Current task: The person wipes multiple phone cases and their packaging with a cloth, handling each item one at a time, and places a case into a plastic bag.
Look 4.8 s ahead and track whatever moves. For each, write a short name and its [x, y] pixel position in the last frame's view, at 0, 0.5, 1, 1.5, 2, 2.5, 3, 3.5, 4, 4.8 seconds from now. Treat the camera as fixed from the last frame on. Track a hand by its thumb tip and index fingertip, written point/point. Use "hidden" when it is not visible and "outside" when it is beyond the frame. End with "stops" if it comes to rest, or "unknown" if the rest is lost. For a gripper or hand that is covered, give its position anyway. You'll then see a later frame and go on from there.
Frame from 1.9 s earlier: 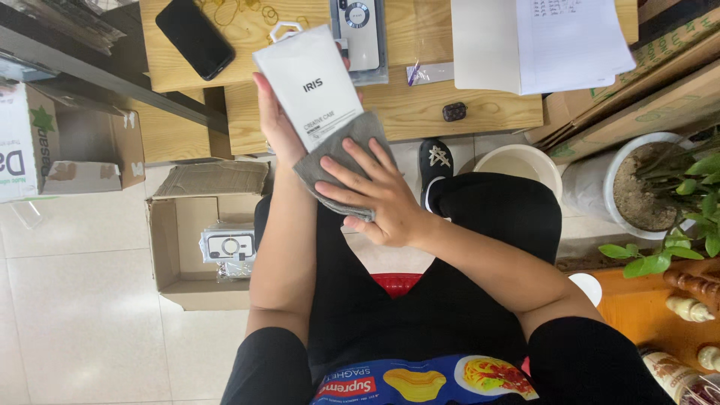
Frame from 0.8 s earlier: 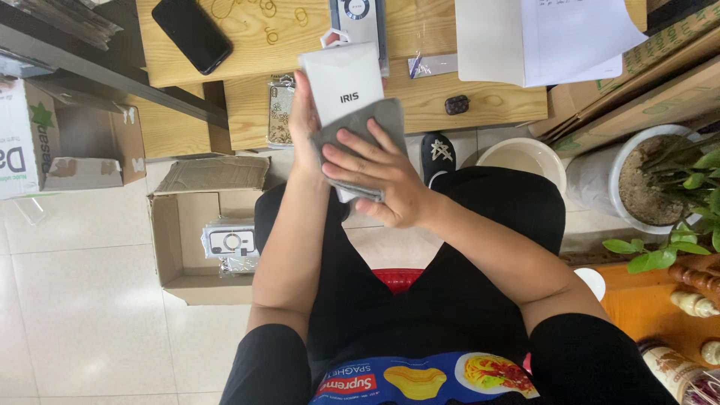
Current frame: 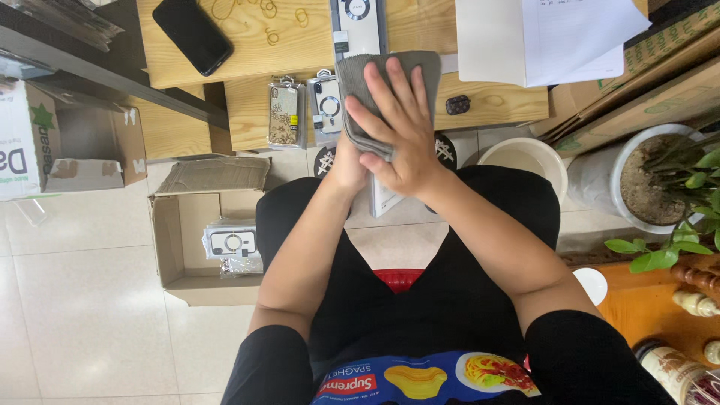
white IRIS phone case box: [382, 194] [344, 117] [296, 95] [368, 125] [286, 93] [378, 147] [371, 187] [323, 105] [304, 96] [298, 94]
grey cleaning cloth: [388, 99] [370, 112] [375, 150] [395, 87] [383, 154] [387, 86] [370, 108] [346, 167] [400, 143] [399, 130]
left hand: [364, 133]/[372, 87] [296, 92]/[338, 51] [222, 81]/[269, 33] [309, 89]/[342, 46] [209, 82]/[254, 35] [347, 95]/[384, 81] [331, 88]/[372, 71] [266, 66]/[301, 45] [235, 81]/[291, 60] [226, 98]/[257, 75]
right hand: [374, 163]/[354, 105] [364, 150]/[361, 107] [390, 153]/[361, 139] [399, 118]/[387, 76] [394, 149]/[366, 138] [387, 140]/[370, 81] [363, 168]/[336, 125] [359, 223]/[324, 198] [417, 176]/[391, 135] [420, 129]/[394, 118]

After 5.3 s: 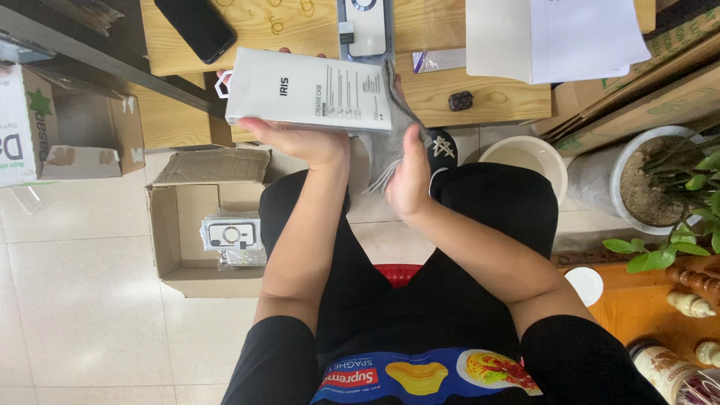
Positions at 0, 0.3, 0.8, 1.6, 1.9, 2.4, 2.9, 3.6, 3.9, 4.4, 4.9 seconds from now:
white IRIS phone case box: [311, 91] [334, 102] [341, 96] [396, 119] [395, 114] [359, 89] [358, 88] [357, 86] [354, 81] [406, 122] [409, 136]
grey cleaning cloth: [390, 137] [412, 110] [389, 133] [434, 103] [440, 108] [421, 134] [409, 117] [403, 125] [430, 131] [449, 111] [457, 114]
left hand: [241, 129]/[228, 81] [268, 131]/[251, 69] [343, 139]/[277, 47] [417, 153]/[389, 69] [417, 151]/[390, 69] [387, 116]/[336, 39] [389, 93]/[341, 48] [385, 87]/[334, 51] [394, 110]/[327, 40] [427, 158]/[397, 75] [437, 179]/[420, 94]
right hand: [416, 129]/[394, 90] [436, 101]/[403, 88] [404, 119]/[386, 104] [459, 129]/[422, 75] [473, 115]/[427, 67] [457, 129]/[407, 97] [405, 133]/[402, 90] [400, 141]/[392, 104] [476, 108]/[463, 96] [481, 110]/[428, 68] [506, 100]/[439, 65]

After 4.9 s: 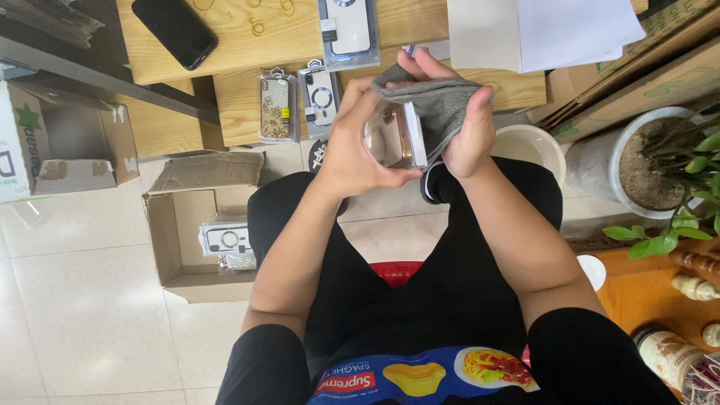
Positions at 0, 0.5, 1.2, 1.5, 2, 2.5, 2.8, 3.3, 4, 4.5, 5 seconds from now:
white IRIS phone case box: [394, 135] [391, 132] [338, 87] [363, 105] [353, 106] [370, 121] [345, 102] [331, 86] [334, 90] [368, 104] [364, 98]
grey cleaning cloth: [441, 110] [440, 107] [418, 131] [425, 101] [386, 106] [393, 107] [386, 110] [416, 131] [383, 114] [430, 103] [418, 114]
left hand: [425, 177]/[403, 91] [419, 182]/[394, 88] [380, 119]/[313, 42] [397, 122]/[355, 55] [407, 127]/[340, 55] [410, 125]/[367, 70] [388, 121]/[329, 54] [371, 113]/[298, 41] [382, 104]/[297, 49] [411, 131]/[348, 57] [398, 121]/[336, 53]
right hand: [490, 94]/[420, 60] [485, 103]/[427, 57] [458, 110]/[402, 94] [454, 123]/[412, 75] [392, 138]/[366, 101] [393, 127]/[372, 79] [391, 138]/[365, 106] [462, 105]/[434, 99] [388, 150]/[363, 113] [486, 80]/[418, 58] [453, 84]/[397, 67]

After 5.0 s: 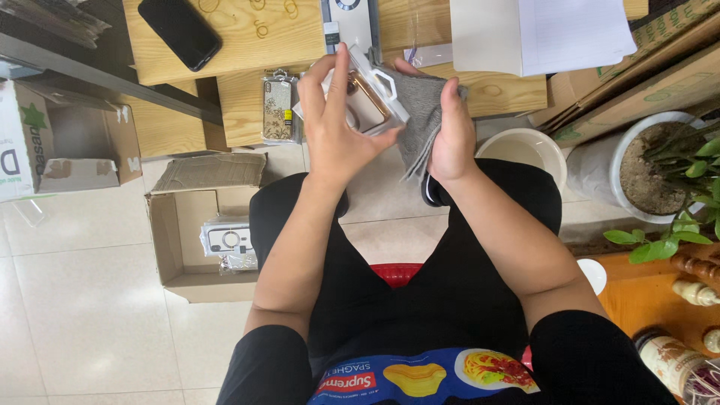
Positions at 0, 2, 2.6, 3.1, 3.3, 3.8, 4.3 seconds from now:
white IRIS phone case box: [366, 99] hidden [370, 377] [296, 177] [319, 158] [378, 169] [381, 180]
grey cleaning cloth: [420, 115] [399, 87] [405, 94] [425, 96] [430, 127] [423, 124] [428, 134]
left hand: [399, 122]/[339, 54] outside [227, 273]/[264, 274] [201, 167]/[286, 76] [236, 141]/[317, 80] [347, 124]/[379, 98] [359, 127]/[403, 100]
right hand: [454, 86]/[399, 68] [438, 55]/[421, 59] [443, 61]/[429, 60] [477, 50]/[432, 73] [459, 72]/[429, 88] [400, 110]/[402, 98] [413, 113]/[409, 111]

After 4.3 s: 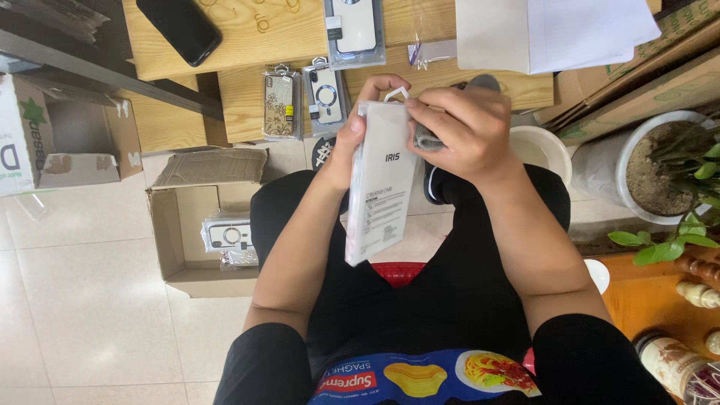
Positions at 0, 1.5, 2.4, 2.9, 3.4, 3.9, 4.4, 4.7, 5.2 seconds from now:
white IRIS phone case box: [382, 180] [372, 165] [372, 164] [368, 158] [374, 161] [376, 161] [382, 163] stops
grey cleaning cloth: [432, 133] [435, 152] [434, 153] [432, 155] [437, 151] [442, 148] [454, 143] [458, 118] [450, 130]
left hand: [360, 126]/[406, 98] [384, 184]/[411, 110] [384, 180]/[401, 119] [385, 163]/[404, 106] [395, 161]/[410, 103] [394, 155]/[412, 105] [392, 148]/[410, 108] [380, 132]/[406, 91] [366, 128]/[405, 78]
right hand: [417, 111]/[412, 109] [415, 126]/[415, 117] [411, 137]/[406, 127] [409, 130]/[410, 112] [410, 115]/[416, 110] [410, 115]/[417, 108] [417, 116]/[419, 112] [433, 100]/[436, 99] [431, 112]/[436, 113]

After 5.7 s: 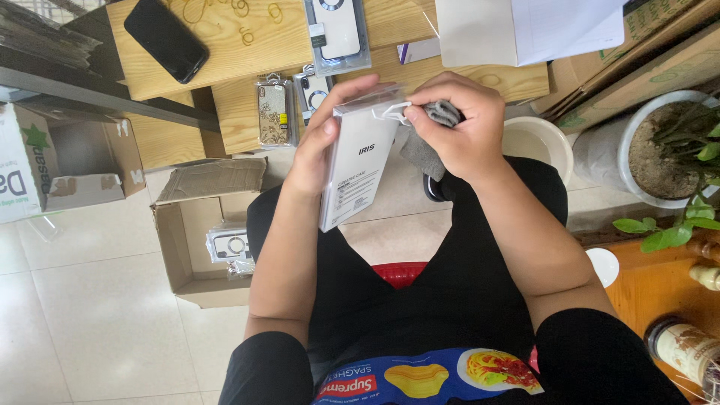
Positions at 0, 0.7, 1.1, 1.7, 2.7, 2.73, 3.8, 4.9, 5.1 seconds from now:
grey cleaning cloth: [430, 135] [406, 134] [411, 131] [413, 127] [416, 124] [417, 124] [404, 141] [419, 122] [419, 130]
left hand: [337, 128]/[377, 85] [336, 93]/[385, 102] [335, 93]/[365, 135] [347, 112]/[366, 131] [364, 122]/[351, 108] [364, 125]/[349, 105] [335, 132]/[378, 89] [346, 130]/[377, 93] [346, 137]/[377, 94]
right hand: [406, 110]/[411, 107] [394, 112]/[384, 122] [389, 113]/[383, 117] [390, 111]/[390, 116] [394, 107]/[383, 110] [393, 107]/[384, 109] [388, 120]/[376, 117] [393, 113]/[407, 104] [396, 107]/[405, 98]

